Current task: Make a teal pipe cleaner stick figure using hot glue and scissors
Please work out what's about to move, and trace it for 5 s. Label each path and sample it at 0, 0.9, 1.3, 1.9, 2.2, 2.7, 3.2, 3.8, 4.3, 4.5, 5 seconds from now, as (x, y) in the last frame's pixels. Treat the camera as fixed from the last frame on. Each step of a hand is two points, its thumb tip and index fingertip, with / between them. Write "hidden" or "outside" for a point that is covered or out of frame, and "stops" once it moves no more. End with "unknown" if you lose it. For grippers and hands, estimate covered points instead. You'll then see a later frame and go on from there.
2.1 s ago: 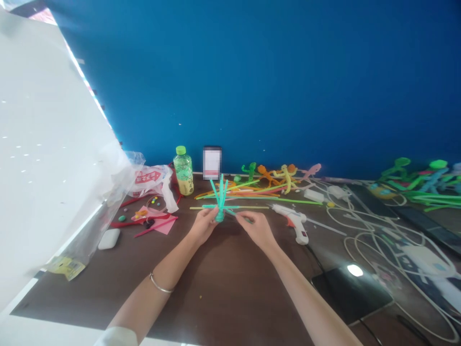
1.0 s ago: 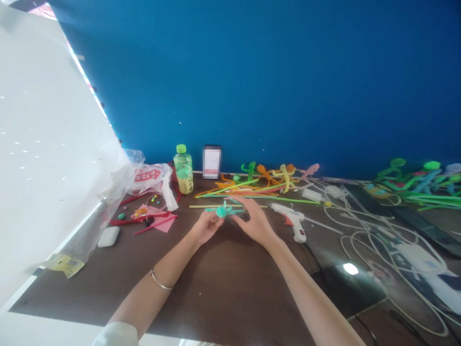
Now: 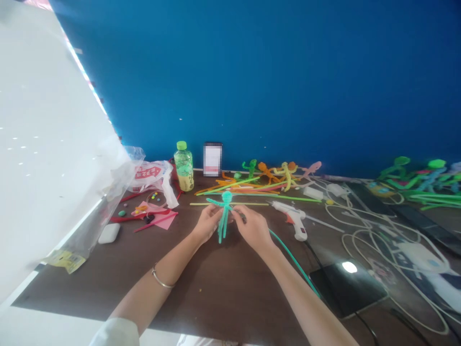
teal pipe cleaner stick figure: (226, 210) (225, 207) (229, 214) (235, 220) (223, 206) (223, 210) (224, 208) (221, 210) (229, 213) (227, 211) (222, 210)
left hand: (226, 209)/(225, 207) (224, 207)/(224, 214) (227, 214)/(226, 221) (235, 220)/(231, 229) (225, 210)/(222, 217) (224, 211)/(222, 214) unknown
right hand: (236, 212)/(231, 211) (232, 211)/(229, 214) (238, 218)/(233, 222) (241, 211)/(239, 215) (229, 214)/(226, 215) (239, 221)/(232, 216) (234, 209)/(231, 214) (232, 224)/(222, 219) (244, 209)/(240, 211) (240, 211)/(238, 213) (235, 222)/(227, 222)

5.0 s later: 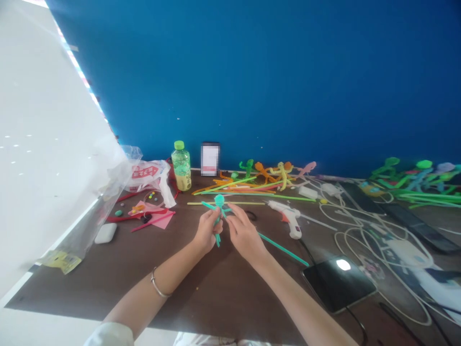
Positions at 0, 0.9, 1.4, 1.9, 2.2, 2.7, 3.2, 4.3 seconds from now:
teal pipe cleaner stick figure: (219, 210) (221, 212) (222, 213) (226, 217) (228, 220) (218, 212) (226, 218) (225, 216)
left hand: (220, 208)/(220, 218) (222, 209)/(222, 209) (224, 211)/(220, 207) (227, 216)/(224, 214) (230, 221)/(225, 216) (221, 208)/(218, 210) (230, 218)/(226, 214) (229, 217)/(223, 212)
right hand: (231, 221)/(223, 221) (232, 216)/(226, 215) (232, 217)/(225, 214) (238, 218)/(232, 220) (238, 210)/(236, 213) (233, 219)/(228, 219) (240, 208)/(236, 213) (244, 207)/(239, 211)

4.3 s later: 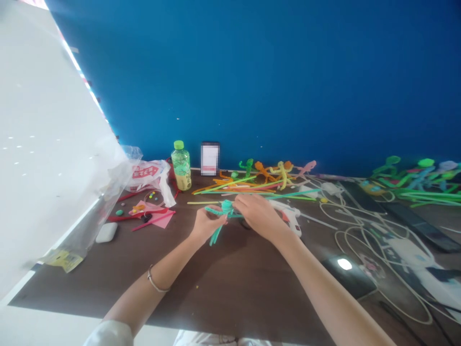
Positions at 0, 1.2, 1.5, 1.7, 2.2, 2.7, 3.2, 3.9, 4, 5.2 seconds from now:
teal pipe cleaner stick figure: (224, 215) (219, 210) (215, 211) (219, 210) (223, 209) (220, 205) (224, 209) (223, 216) (224, 217) (218, 205)
left hand: (228, 216)/(222, 211) (222, 211)/(217, 208) (219, 207)/(216, 210) (221, 208)/(218, 211) (224, 211)/(216, 201) (222, 214)/(221, 206) (227, 214)/(224, 215) (227, 212)/(228, 213) (227, 211)/(227, 213) (218, 213)/(223, 210)
right hand: (243, 205)/(238, 210) (232, 215)/(232, 218) (235, 219)/(230, 219) (232, 217)/(230, 214) (235, 212)/(233, 209) (218, 220)/(217, 210) (224, 217)/(218, 214) (231, 213)/(224, 214) (234, 215)/(226, 217) (230, 216)/(227, 216)

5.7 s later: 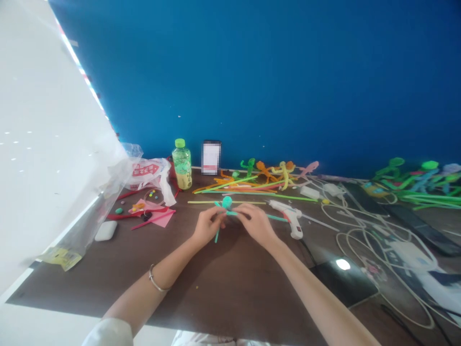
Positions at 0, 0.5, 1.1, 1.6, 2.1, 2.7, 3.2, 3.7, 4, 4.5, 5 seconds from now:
right hand: (236, 212)/(232, 213) (236, 211)/(234, 214) (242, 213)/(235, 215) (242, 211)/(239, 215) (234, 220)/(228, 218) (244, 213)/(241, 216) (237, 224)/(232, 221) (237, 219)/(237, 219) (237, 217)/(235, 217) (237, 215)/(233, 218) (240, 211)/(239, 215)

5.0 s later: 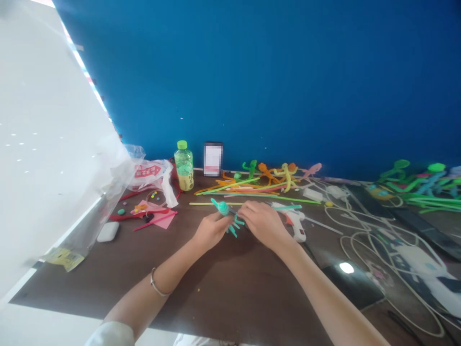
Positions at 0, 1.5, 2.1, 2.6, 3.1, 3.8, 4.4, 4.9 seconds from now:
teal pipe cleaner stick figure: (228, 215) (220, 210) (223, 212) (221, 211) (224, 213) (226, 214) (228, 216) (223, 212)
left hand: (229, 223)/(233, 222) (223, 212)/(226, 214) (226, 220)/(230, 219) (224, 214)/(227, 216) (226, 220)/(232, 220) (230, 217)/(231, 220) (233, 223)/(233, 225) (227, 214)/(227, 218)
right hand: (241, 213)/(240, 217) (235, 221)/(227, 219) (241, 212)/(239, 217) (236, 222)/(229, 222) (243, 214)/(241, 218) (239, 221)/(234, 224) (243, 217)/(242, 221) (240, 226)/(231, 222)

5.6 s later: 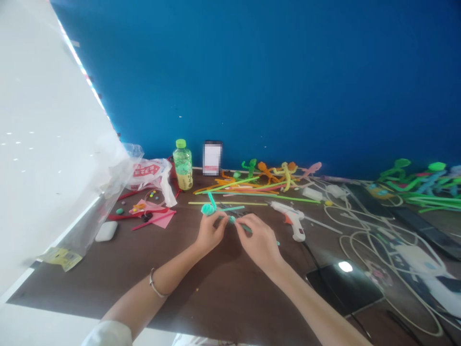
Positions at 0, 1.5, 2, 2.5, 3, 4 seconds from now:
teal pipe cleaner stick figure: (219, 211) (227, 215) (228, 217) (224, 216) (232, 222) (228, 218)
left hand: (227, 217)/(229, 221) (229, 217)/(231, 223) (233, 227)/(237, 226) (228, 222)/(234, 222) (237, 231)/(241, 235) (232, 229)/(237, 217)
right hand: (240, 222)/(236, 223) (239, 221)/(233, 222) (244, 217)/(245, 222) (237, 224)/(235, 227) (247, 224)/(244, 228) (247, 222)/(244, 224)

